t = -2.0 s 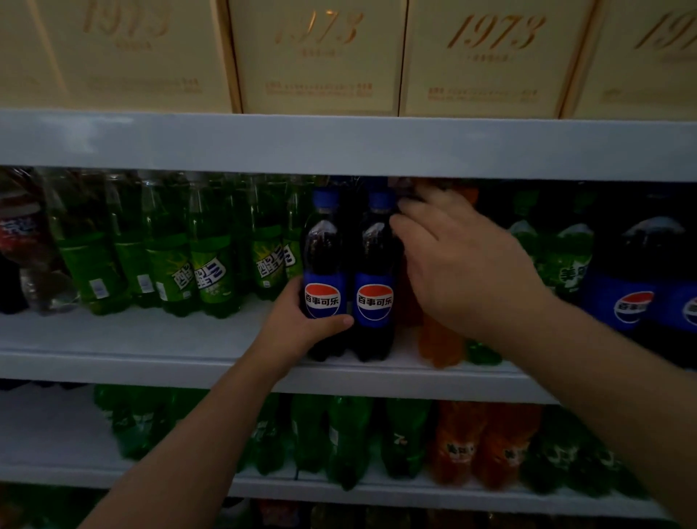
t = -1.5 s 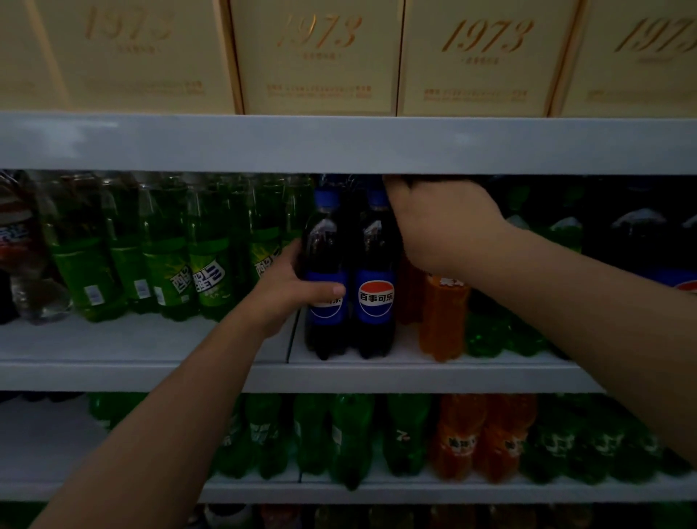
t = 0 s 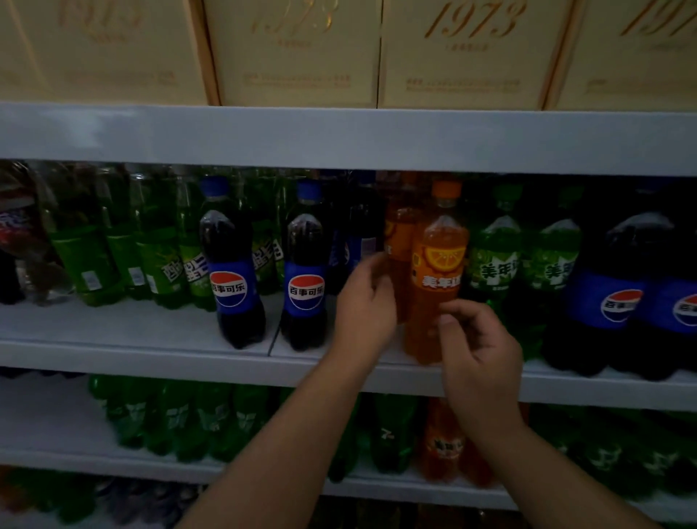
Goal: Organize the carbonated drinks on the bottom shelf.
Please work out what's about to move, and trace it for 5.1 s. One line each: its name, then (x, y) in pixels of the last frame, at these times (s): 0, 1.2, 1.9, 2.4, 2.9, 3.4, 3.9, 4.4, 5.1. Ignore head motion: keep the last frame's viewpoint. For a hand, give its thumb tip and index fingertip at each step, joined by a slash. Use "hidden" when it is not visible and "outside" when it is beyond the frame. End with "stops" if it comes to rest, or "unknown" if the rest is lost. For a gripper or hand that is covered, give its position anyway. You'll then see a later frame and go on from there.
orange Mirinda bottle: (402, 242) (387, 258) (386, 256) (389, 257) (379, 261) (382, 264) (385, 263) (385, 258) (389, 256)
left hand: (387, 274)/(393, 250) (395, 317)/(358, 245) (416, 319)/(366, 258) (420, 304)/(382, 259) (375, 283)/(366, 272) (396, 308)/(377, 276) (395, 310)/(379, 282) (426, 332)/(378, 281) (415, 326)/(383, 285)
right hand: (444, 313)/(437, 309) (449, 354)/(441, 349) (446, 352)/(439, 345) (444, 353)/(438, 348) (442, 345)/(450, 326) (421, 337)/(442, 307) (418, 336)/(450, 311) (419, 333)/(451, 312) (417, 346)/(420, 329)

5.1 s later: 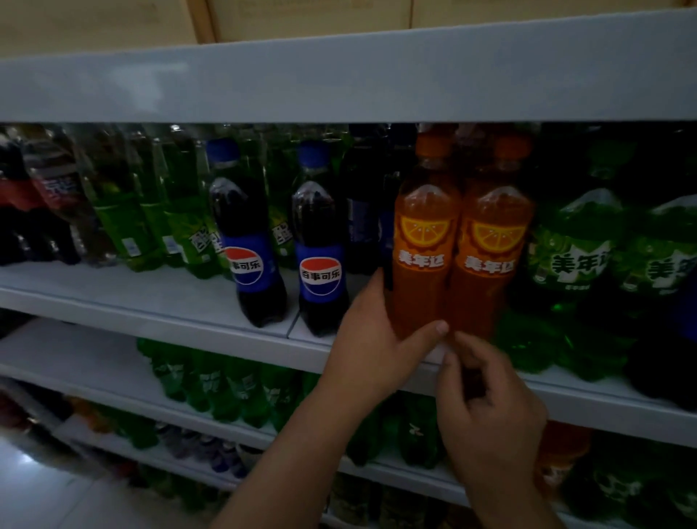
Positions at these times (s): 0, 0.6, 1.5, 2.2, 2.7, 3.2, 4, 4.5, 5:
small Pepsi bottle: (244, 237) (266, 235) (313, 241) (306, 249) stops
small Pepsi bottle: (319, 242) (337, 244) (368, 246) (361, 255) stops
green apple soda bottle: (215, 218) (215, 218) (215, 218) (221, 212) (231, 222) (246, 232) (254, 232) stops
green apple soda bottle: (185, 207) (185, 207) (185, 207) (183, 209) (194, 213) (206, 229) (221, 230) (214, 231) (213, 228)
left hand: (450, 326)/(416, 272) (274, 296)/(262, 250) (318, 300)/(304, 252) (171, 229)/(154, 209) (190, 234)/(179, 206) (185, 259)/(198, 223) (222, 283)/(247, 246) (221, 288)/(242, 243) (220, 306)/(219, 260)
right hand: (451, 351)/(457, 329) (301, 299)/(340, 255) (335, 316)/(389, 286) (196, 239)/(234, 215) (210, 256)/(230, 211) (225, 272)/(249, 211) (235, 324)/(259, 285) (224, 340)/(240, 298) (173, 363)/(175, 334)

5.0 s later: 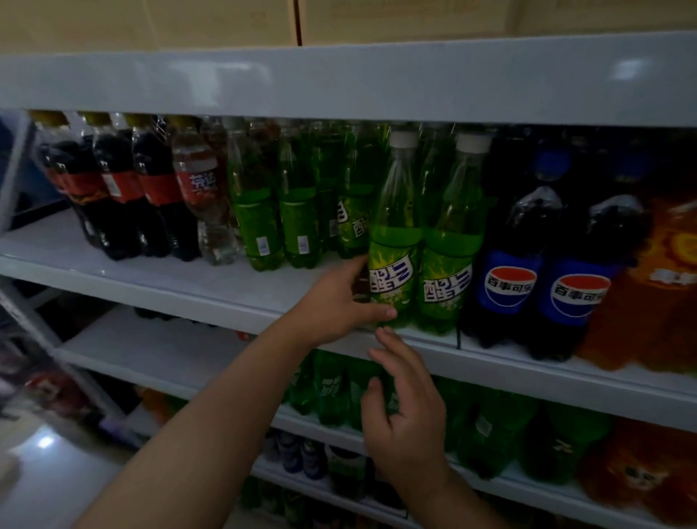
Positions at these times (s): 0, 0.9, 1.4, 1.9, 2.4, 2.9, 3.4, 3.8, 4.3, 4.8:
green apple soda bottle: (297, 199) (295, 195) (303, 212) (306, 215) (324, 218) (342, 224) (339, 223) stops
green apple soda bottle: (254, 199) (248, 194) (249, 207) (263, 211) (282, 215) (300, 220) stops
left hand: (393, 312)/(392, 265) (260, 220)/(237, 193) (274, 244)/(249, 205) (267, 266)/(267, 225) (284, 269)/(289, 225) (305, 271)/(320, 236) (311, 269)/(321, 235) (303, 274)/(316, 235) (289, 282)/(300, 232) (183, 223)/(192, 215)
right hand: (374, 373)/(367, 342) (268, 222)/(316, 190) (280, 249)/(302, 212) (284, 255)/(301, 222) (297, 272)/(331, 225) (316, 301)/(343, 270) (321, 297)/(344, 275) (330, 294)/(340, 272) (260, 283)/(269, 265) (174, 204)/(190, 189)

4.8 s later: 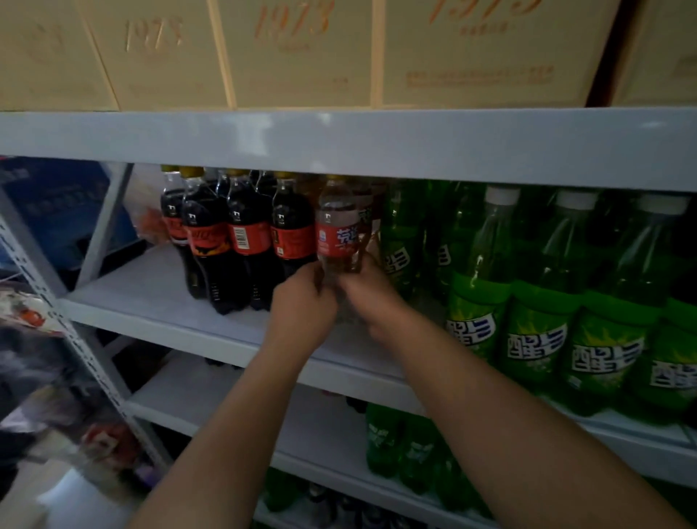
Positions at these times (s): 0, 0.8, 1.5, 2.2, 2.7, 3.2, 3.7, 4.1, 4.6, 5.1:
clear Fanta bottle: (340, 242) (408, 269) (423, 275) stops
Coca-Cola bottle with yellow cap: (293, 240) (293, 240) (293, 240) (292, 240) (310, 258) (322, 260) (343, 264) (349, 264) stops
Coca-Cola bottle with yellow cap: (210, 241) (210, 241) (210, 241) (208, 239) (214, 239) (207, 250) (293, 257) (302, 261) stops
left hand: (327, 282)/(334, 272) (411, 313)/(388, 270) (442, 328)/(410, 293) (224, 283)/(203, 263) (244, 266)/(197, 241) (232, 277)/(192, 253) (312, 295)/(277, 254) (313, 315)/(304, 268) (317, 316)/(310, 276) (263, 268)/(225, 247)
right hand: (320, 261)/(330, 243) (450, 343)/(435, 325) (484, 362)/(465, 354) (270, 270)/(305, 243) (290, 283)/(323, 241) (294, 289)/(317, 248) (311, 296)/(337, 249) (323, 299)/(340, 274) (319, 310)/(352, 271) (277, 346)/(279, 304)

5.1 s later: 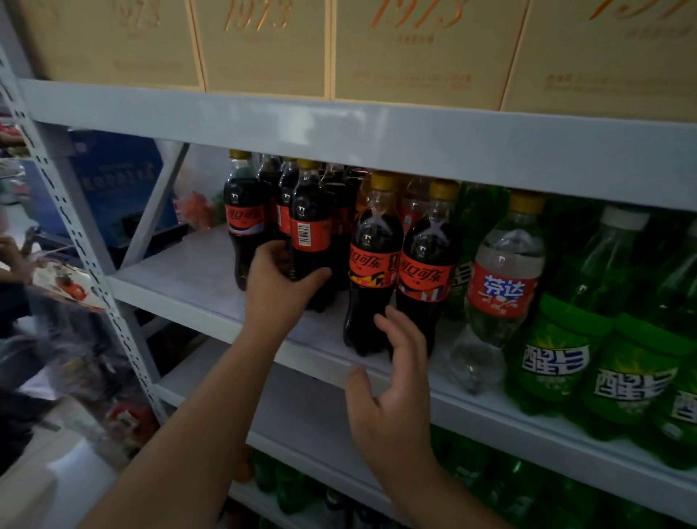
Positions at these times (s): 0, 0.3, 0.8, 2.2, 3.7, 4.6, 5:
Coca-Cola bottle with yellow cap: (310, 235) (312, 234) (329, 256) stops
Coca-Cola bottle with yellow cap: (245, 219) (245, 219) (245, 219) (248, 235) (279, 245) stops
Coca-Cola bottle with yellow cap: hidden hidden (301, 220) (301, 220) (301, 220) (273, 233) (283, 235)
left hand: (326, 268)/(287, 242) (328, 274)/(296, 241) (342, 306)/(336, 259) (268, 281)/(261, 252) (255, 294)/(276, 256) (254, 263)/(257, 235) (268, 270)/(275, 242)
right hand: (352, 354)/(367, 311) (346, 350)/(345, 321) (330, 357)/(321, 349) (288, 344)/(276, 340) (382, 324)/(435, 304) (396, 331)/(437, 306) (390, 331)/(418, 314)

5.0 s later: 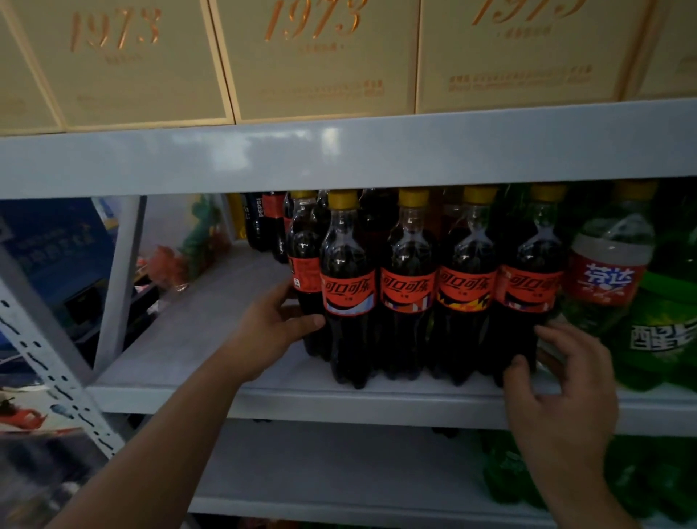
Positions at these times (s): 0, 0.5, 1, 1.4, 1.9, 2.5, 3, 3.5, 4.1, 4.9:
Coca-Cola bottle with yellow cap: (309, 274) (308, 272) (303, 264) (297, 263) (290, 270) hidden hidden hidden hidden hidden
green Sprite bottle: (501, 467) (501, 467) (501, 467) (501, 467) (501, 467) (498, 445) (489, 447) stops
left hand: (318, 320)/(319, 285) (319, 318)/(320, 286) (320, 317)/(319, 293) (321, 326)/(303, 288) (471, 497)/(464, 469) (527, 483)/(487, 438) (520, 488)/(486, 444) (521, 488)/(482, 443) (520, 496)/(481, 456) (519, 490)/(485, 455)
right hand: (523, 354)/(538, 326) (525, 353)/(542, 327) (558, 390)/(555, 369) (539, 497)/(540, 479) (565, 506)/(571, 496) (546, 487)/(567, 494) (594, 503)/(628, 491) (582, 492)/(610, 488) (627, 493)/(641, 498) (626, 497)/(651, 492)

